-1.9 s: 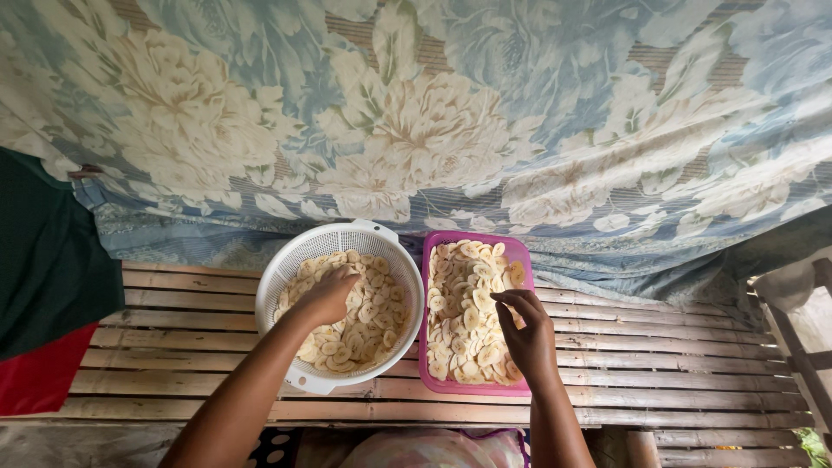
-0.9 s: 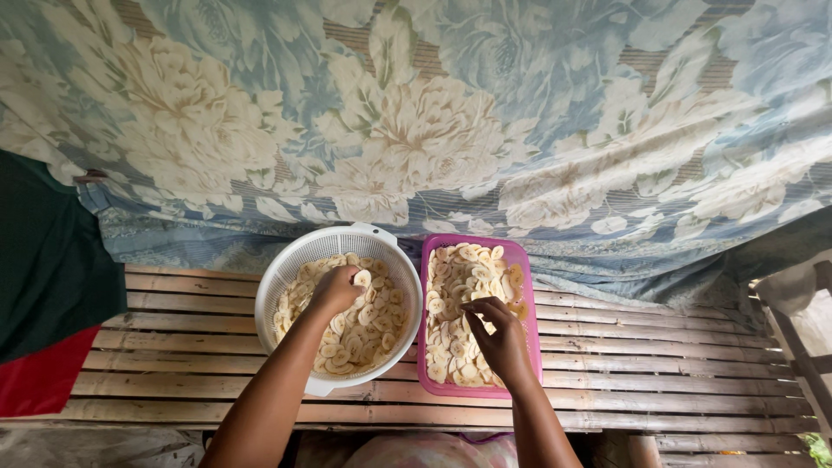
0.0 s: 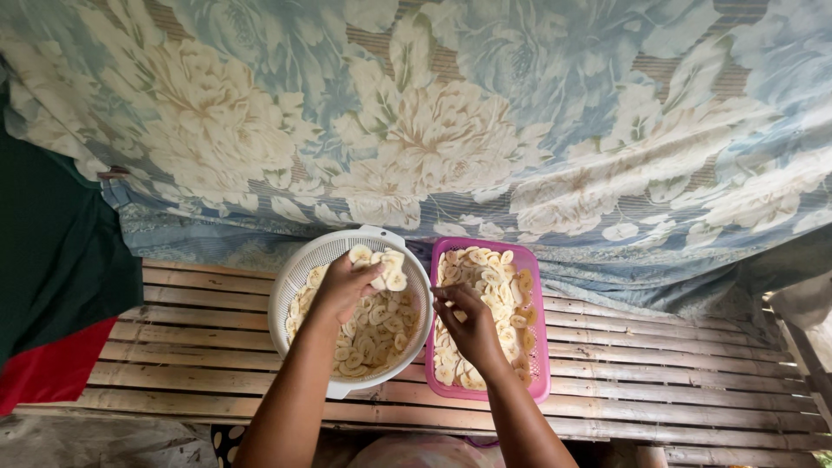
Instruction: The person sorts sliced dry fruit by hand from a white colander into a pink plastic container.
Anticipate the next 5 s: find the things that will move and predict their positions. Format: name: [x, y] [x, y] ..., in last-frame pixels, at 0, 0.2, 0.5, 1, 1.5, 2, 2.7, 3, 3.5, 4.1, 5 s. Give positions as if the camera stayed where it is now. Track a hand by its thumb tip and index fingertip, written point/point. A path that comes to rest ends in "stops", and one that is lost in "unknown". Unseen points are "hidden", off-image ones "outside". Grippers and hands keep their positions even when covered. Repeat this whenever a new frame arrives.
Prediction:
handful of banana slices: [381, 266] [396, 271] [425, 276] [446, 287] [435, 274] [441, 274] [451, 282] [454, 279] [454, 278] [459, 284] [456, 286]
left hand: [382, 265]/[381, 256] [407, 276]/[408, 268] [438, 293]/[438, 275] [458, 300]/[463, 283] [442, 280]/[437, 270] [443, 283]/[441, 273] [450, 293]/[457, 281] [457, 291]/[459, 296] [448, 284]/[455, 279] [462, 297]/[463, 287] [446, 281]/[463, 293]
right hand: [435, 304]/[431, 290] [429, 292]/[426, 269] [466, 284]/[463, 269] [472, 295]/[473, 276] [474, 306]/[475, 287] [520, 295]/[514, 294] [514, 304]/[514, 298] [468, 302]/[469, 280] [518, 286]/[515, 278] [484, 303]/[482, 287] [468, 309]/[464, 294]

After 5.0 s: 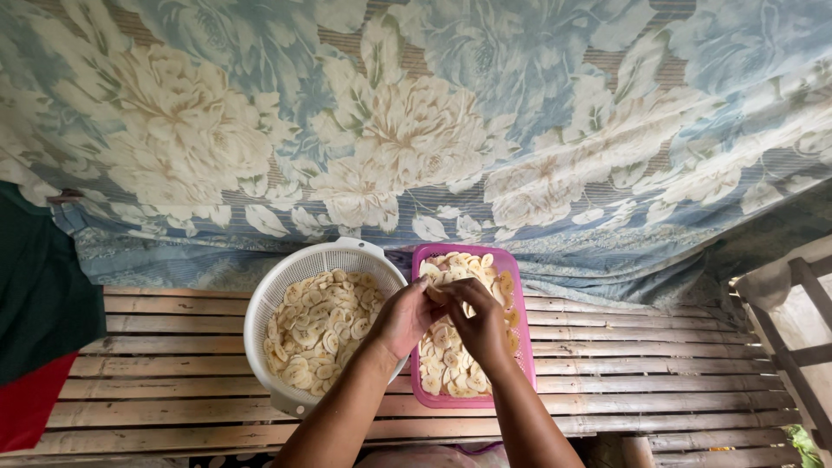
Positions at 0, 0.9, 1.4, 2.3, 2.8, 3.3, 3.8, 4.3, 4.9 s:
handful of banana slices: [433, 281] [435, 278] [443, 285] [449, 290] [443, 285] [446, 284] [446, 287] [367, 255] [396, 260]
left hand: [423, 278]/[440, 288] [435, 288]/[445, 273] [456, 299]/[451, 272] [449, 303]/[455, 280] [443, 305]/[442, 261] [449, 297]/[449, 263] [454, 304]/[447, 266] [364, 266]/[365, 240] [386, 262]/[398, 245]
right hand: [446, 301]/[441, 287] [454, 287]/[457, 274] [476, 294]/[472, 286] [477, 320]/[475, 310] [508, 319]/[506, 310] [479, 312]/[483, 300] [464, 312]/[480, 287] [410, 244]/[409, 241] [414, 289]/[406, 269]

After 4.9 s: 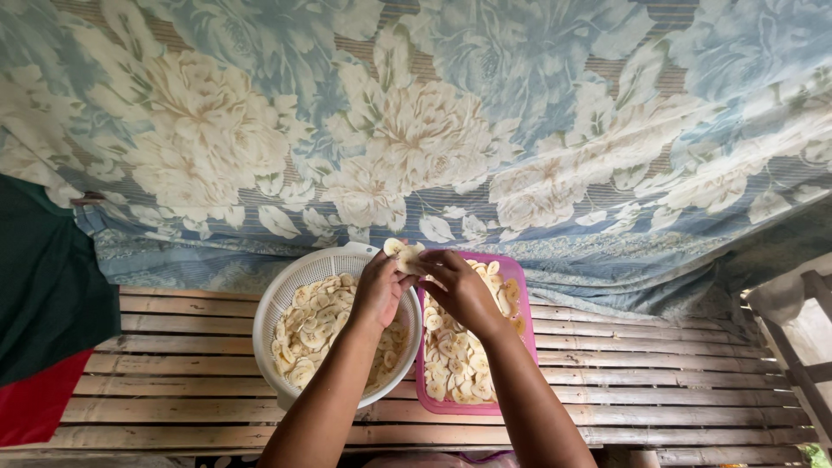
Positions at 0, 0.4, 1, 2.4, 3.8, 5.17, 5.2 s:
handful of banana slices: [404, 255] [425, 252] [445, 256] [466, 269] [477, 264] [445, 241] [444, 240]
left hand: [395, 258]/[406, 242] [415, 255]/[427, 240] [436, 257]/[445, 250] [460, 277]/[468, 267] [464, 266]/[469, 254] [440, 234]/[440, 234] [439, 232]/[439, 231]
right hand: [421, 282]/[414, 262] [468, 264]/[464, 264] [484, 264]/[479, 267] [476, 265]/[478, 253] [493, 260]/[489, 262] [511, 249]/[506, 250] [512, 249]/[507, 250]

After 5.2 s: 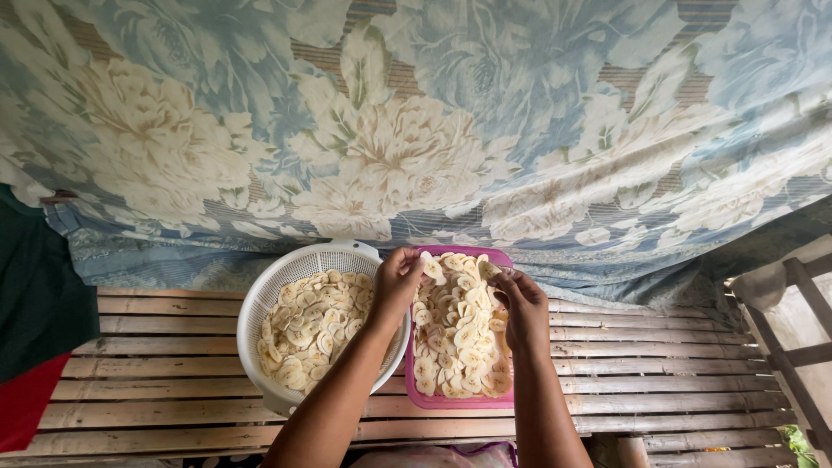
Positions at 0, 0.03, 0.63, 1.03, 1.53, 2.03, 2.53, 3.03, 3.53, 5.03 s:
handful of banana slices: [432, 268] [430, 266] [480, 279] [473, 283] [479, 330] hidden hidden hidden hidden hidden
handful of banana slices: hidden hidden hidden hidden hidden hidden hidden hidden [345, 282] [406, 278]
left hand: [425, 261]/[426, 260] [425, 259]/[424, 257] [474, 291]/[475, 281] [472, 293]/[466, 288] [473, 332]/[473, 321] [390, 290]/[401, 278] [343, 300]/[325, 276] [345, 297]/[333, 270] [347, 297]/[343, 282] [381, 271]/[397, 264]
right hand: [504, 277]/[498, 278] [504, 277]/[499, 278] [505, 281]/[501, 280] [524, 286]/[519, 280] [512, 312]/[512, 308] [503, 302]/[504, 300] [474, 305]/[476, 304] [464, 311]/[465, 310] [396, 335]/[399, 308] [464, 324]/[468, 312]

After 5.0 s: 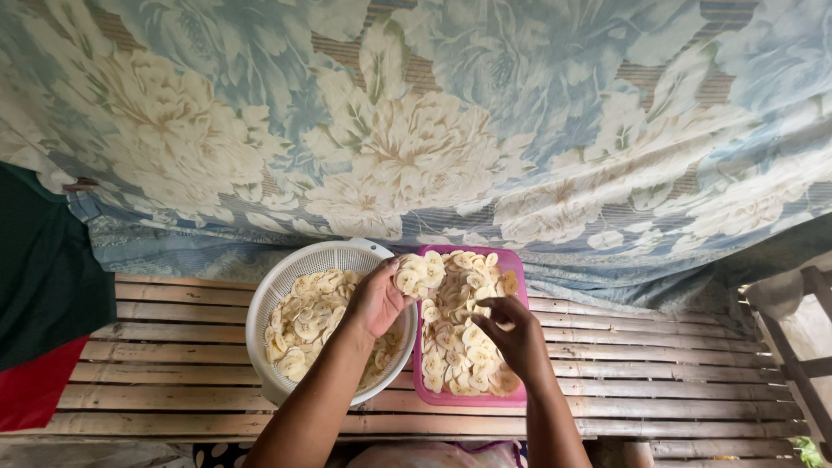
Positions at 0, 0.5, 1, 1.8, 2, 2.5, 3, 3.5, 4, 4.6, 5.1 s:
handful of banana slices: [419, 274] [437, 284] [434, 265] [435, 254] [440, 252] [457, 266] [446, 265] [440, 265] [457, 285] [453, 297] [448, 306]
left hand: [394, 266]/[410, 260] [425, 280]/[437, 271] [430, 262]/[438, 257] [419, 267]/[422, 240] [424, 276]/[426, 240] [440, 290]/[441, 251] [436, 288]/[432, 254] [438, 294]/[425, 254] [454, 305]/[445, 269] [445, 306]/[442, 294] [434, 296]/[447, 300]
right hand: [475, 322]/[480, 310] [441, 306]/[437, 291] [436, 287]/[437, 272] [491, 310]/[483, 292] [486, 326]/[486, 319] [452, 300]/[461, 292] [483, 310]/[483, 303] [467, 308]/[465, 304] [478, 318]/[478, 313] [477, 309]/[480, 292] [473, 305]/[474, 296]

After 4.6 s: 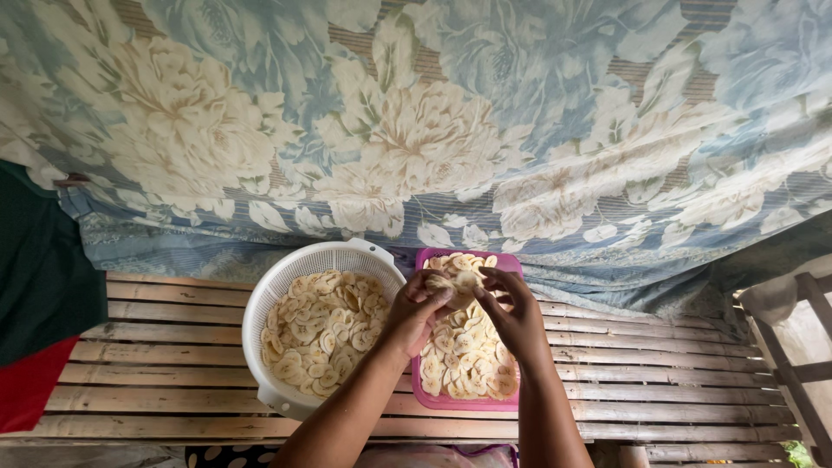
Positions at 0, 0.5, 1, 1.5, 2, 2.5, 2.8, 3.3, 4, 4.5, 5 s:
handful of banana slices: [454, 283] [449, 291] [439, 287] [428, 293] [440, 303] [454, 316] [447, 318] [444, 312] [455, 312] [454, 316] [448, 315]
left hand: [446, 291]/[443, 280] [435, 282]/[447, 287] [444, 293]/[442, 283] [435, 298]/[428, 279] [444, 318]/[437, 289] [456, 335]/[457, 296] [447, 341]/[452, 299] [435, 316]/[445, 290] [449, 322]/[455, 294] [453, 337]/[459, 309] [441, 320]/[439, 298]
right hand: [477, 295]/[479, 279] [473, 289]/[474, 280] [458, 303]/[461, 284] [488, 319]/[485, 302] [456, 321]/[454, 306] [466, 334]/[471, 311] [484, 319]/[487, 311] [462, 348]/[466, 329] [467, 330]/[471, 318] [464, 326]/[467, 310] [472, 327]/[475, 311]

